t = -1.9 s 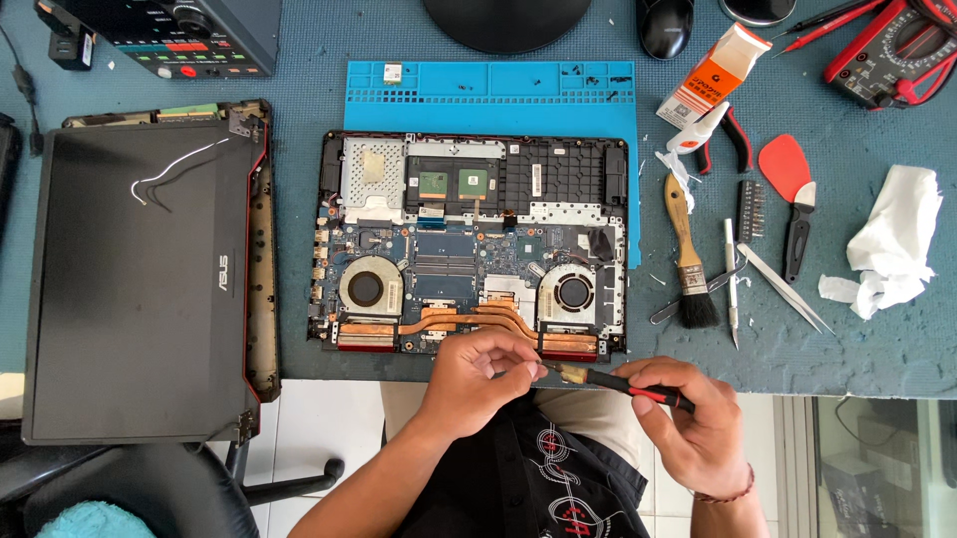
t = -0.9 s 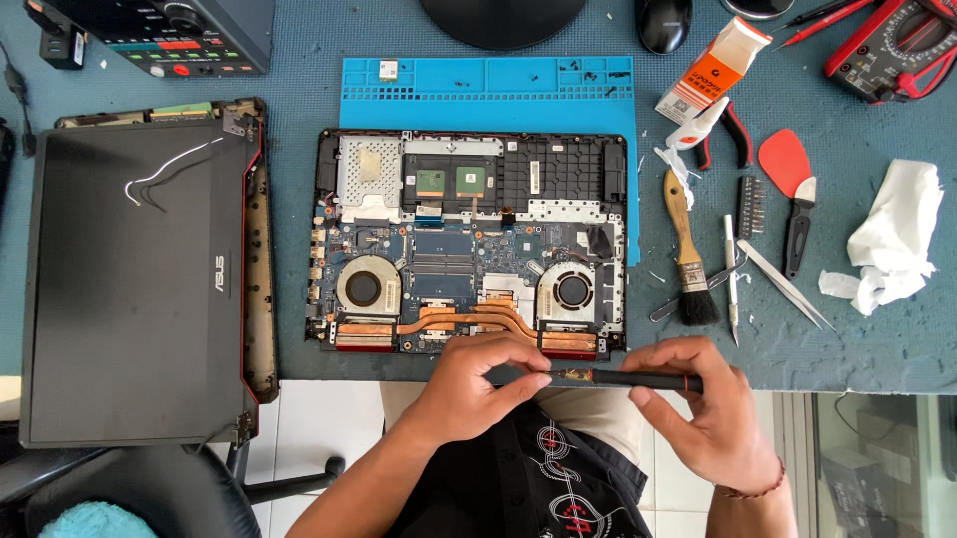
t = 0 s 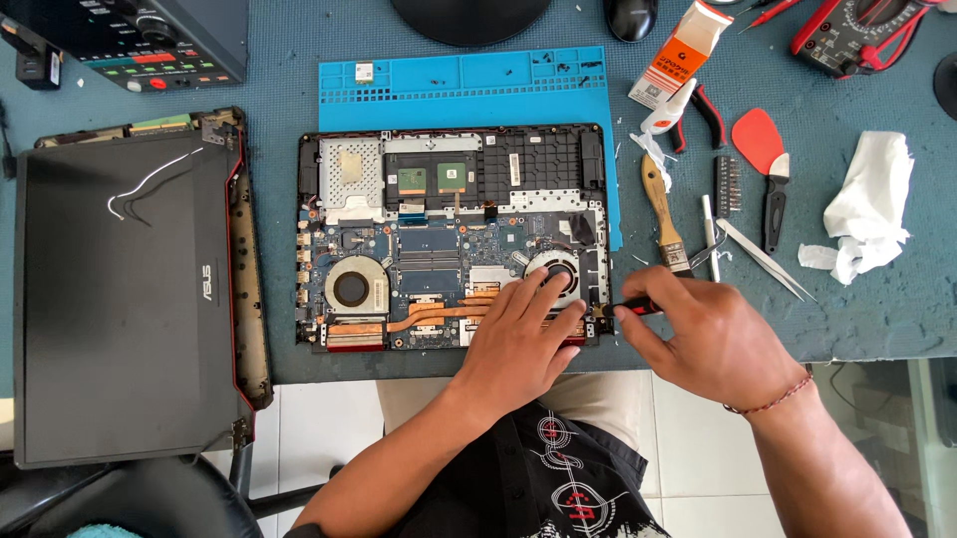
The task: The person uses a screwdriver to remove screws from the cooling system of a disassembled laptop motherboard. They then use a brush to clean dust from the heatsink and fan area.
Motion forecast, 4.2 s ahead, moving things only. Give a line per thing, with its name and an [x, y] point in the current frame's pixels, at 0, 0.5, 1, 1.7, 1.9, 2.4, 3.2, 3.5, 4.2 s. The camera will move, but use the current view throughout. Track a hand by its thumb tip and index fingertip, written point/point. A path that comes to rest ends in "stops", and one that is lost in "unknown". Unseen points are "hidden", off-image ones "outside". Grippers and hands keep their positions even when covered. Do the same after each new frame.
black and red screwdriver: [631, 306] [619, 309] [603, 319] [604, 317] [605, 315] [599, 315] [609, 324] [603, 317] [606, 313]
left hand: [572, 347]/[579, 305] [576, 346]/[579, 305] [575, 347]/[579, 305] [574, 346]/[578, 307] [574, 346]/[578, 306] [575, 346]/[580, 305] [509, 269]/[523, 242] [581, 361]/[579, 323] [565, 342]/[572, 320]
right hand: [623, 316]/[632, 294] [603, 314]/[621, 312] [617, 328]/[640, 339] [604, 329]/[633, 317] [626, 319]/[650, 317] [613, 321]/[637, 317] [619, 336]/[632, 320] [605, 327]/[636, 312] [621, 321]/[625, 303]

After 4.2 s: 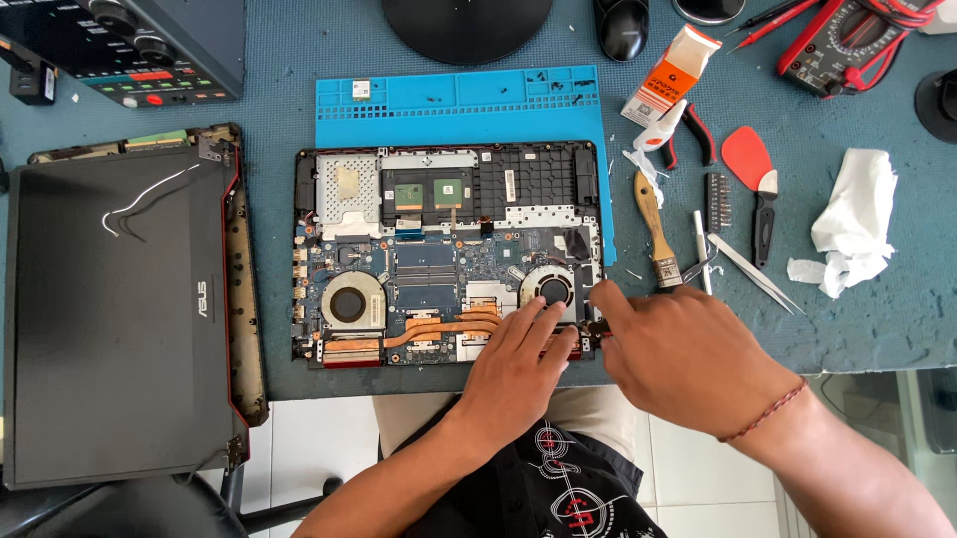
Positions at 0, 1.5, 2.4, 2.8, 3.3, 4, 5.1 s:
right hand: [616, 335]/[620, 317] [618, 337]/[627, 315] [607, 337]/[627, 334] [608, 338]/[628, 333] [605, 333]/[634, 336] [611, 340]/[630, 341] [614, 334]/[638, 330]

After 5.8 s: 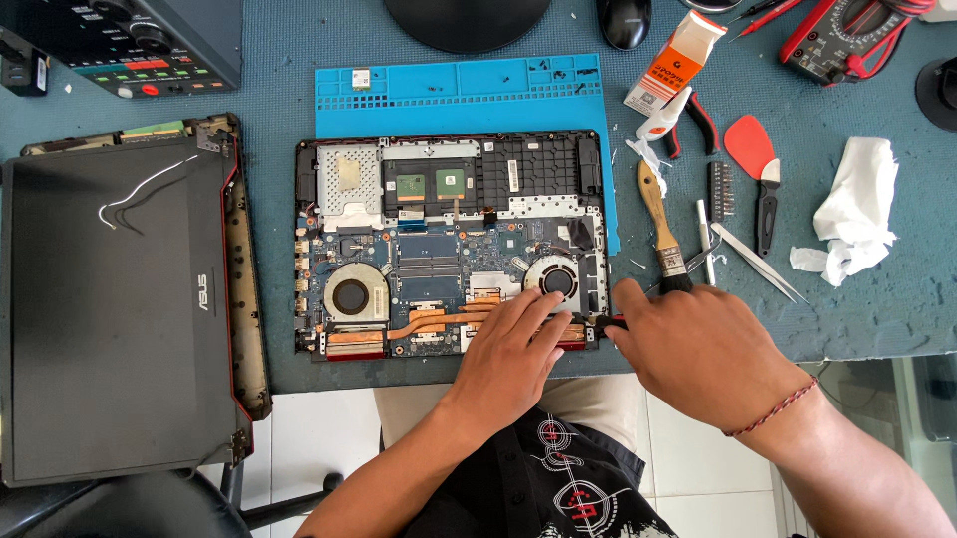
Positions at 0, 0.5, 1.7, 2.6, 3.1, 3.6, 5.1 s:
left hand: [558, 349]/[567, 316] [558, 348]/[568, 314] [558, 349]/[567, 313] [557, 349]/[567, 314] [559, 349]/[566, 315] [558, 349]/[567, 315] [544, 331]/[519, 286]
right hand: [624, 333]/[643, 321] [635, 337]/[639, 314] [609, 330]/[654, 318] [601, 335]/[641, 325] [622, 335]/[631, 318] [595, 326]/[643, 326] [635, 305]/[644, 344]

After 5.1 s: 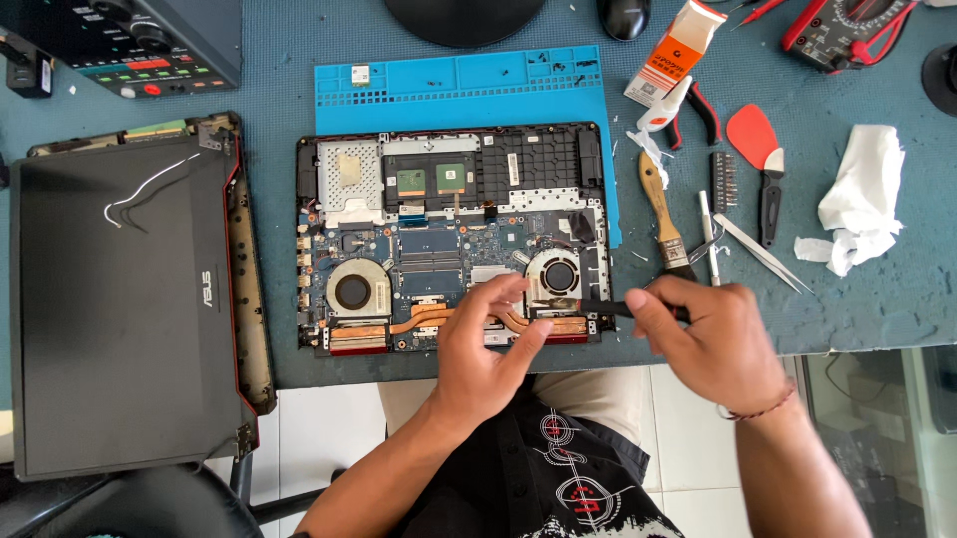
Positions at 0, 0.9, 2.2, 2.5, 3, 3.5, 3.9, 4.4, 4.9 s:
black and red screwdriver: [616, 308] [588, 322] [592, 341] [593, 340] [591, 350] [593, 338] [619, 341] stops
left hand: [544, 324]/[518, 279] [526, 322]/[534, 322] [537, 339]/[544, 336] [538, 339]/[550, 336] [543, 348]/[537, 360] [542, 353]/[536, 347] [531, 339]/[521, 334] [530, 339]/[519, 336] [531, 339]/[520, 344]
right hand: [635, 297]/[644, 336] [594, 335]/[602, 321] [592, 339]/[592, 332] [592, 338]/[592, 333] [584, 354]/[592, 350] [594, 341]/[594, 332] [625, 349]/[631, 332] [625, 349]/[627, 333] [609, 348]/[619, 329]

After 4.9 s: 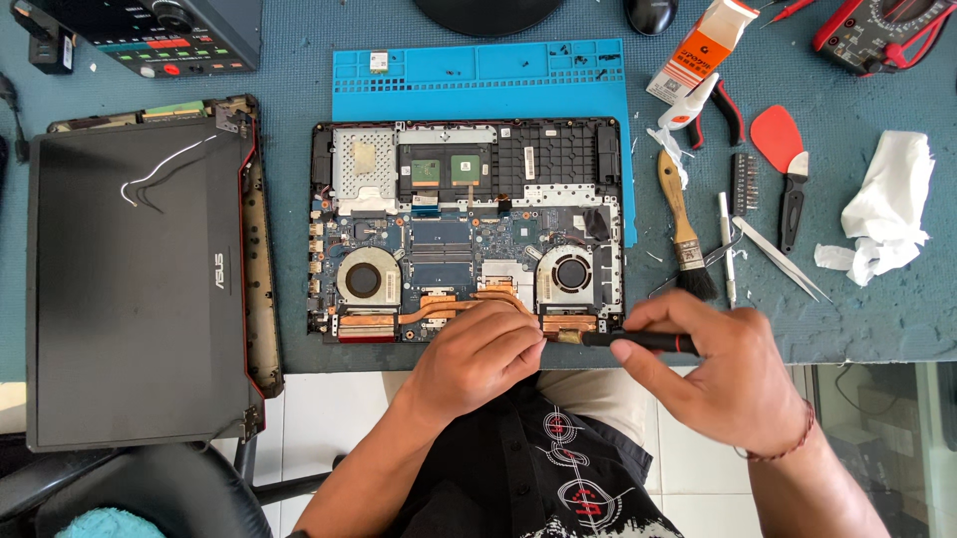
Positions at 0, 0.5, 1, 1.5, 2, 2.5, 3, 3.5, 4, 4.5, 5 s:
black and red screwdriver: [628, 339] [659, 244] [634, 230] [624, 232] [614, 235] [608, 239] [604, 238] [609, 242] [601, 244] [608, 238] [636, 238]
left hand: [543, 336]/[532, 341] [585, 338]/[581, 301] [600, 338]/[593, 294] [598, 339]/[594, 293] [597, 338]/[592, 293] [595, 341]/[593, 294] [593, 342]/[593, 293] [595, 341]/[593, 292] [596, 341]/[593, 292] [593, 342]/[592, 293] [577, 324]/[570, 284]
right hand: [622, 349]/[633, 330] [661, 244]/[672, 224] [625, 234]/[639, 220] [620, 236]/[631, 220] [613, 241]/[625, 226] [617, 247]/[632, 231] [614, 245]/[637, 239] [606, 246]/[629, 218] [613, 250]/[624, 237] [613, 246]/[639, 233] [620, 235]/[653, 238]

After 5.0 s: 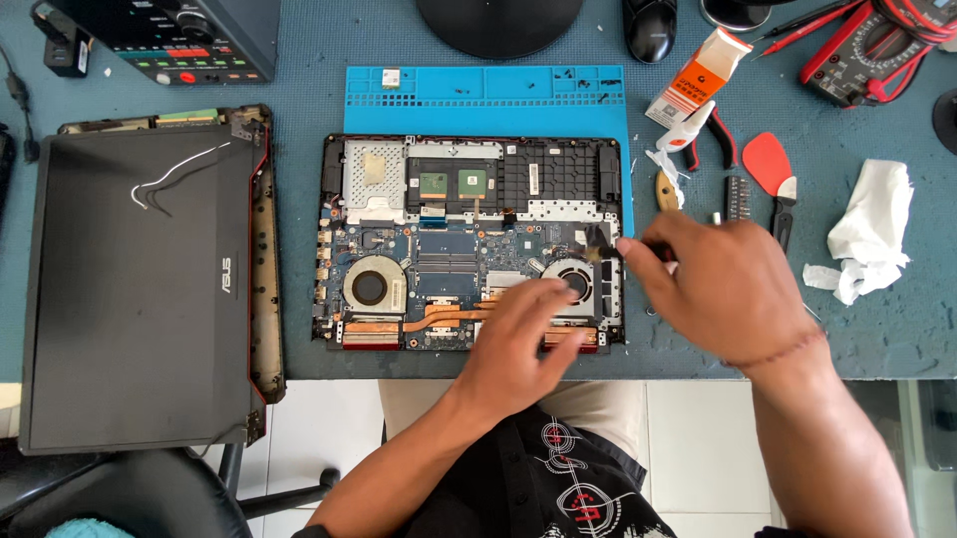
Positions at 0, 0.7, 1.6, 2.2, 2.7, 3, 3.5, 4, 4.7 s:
black and red screwdriver: [640, 251] [575, 323] [545, 327] [498, 342] [488, 338] [483, 319] [448, 245] [431, 237] [445, 259]
left hand: [582, 333]/[575, 295] [511, 331]/[512, 322] [445, 352]/[432, 355] [420, 379]/[402, 370] [425, 374]/[407, 371] [421, 368]/[387, 339] [396, 319]/[364, 305] [406, 298]/[365, 277] [401, 296]/[367, 278]
right hand: [625, 248]/[656, 252] [581, 301]/[592, 348] [554, 323]/[553, 317] [504, 341]/[504, 331] [496, 324]/[496, 328] [486, 321]/[492, 301] [448, 247]/[451, 235] [422, 243]/[435, 227] [440, 261]/[452, 250]

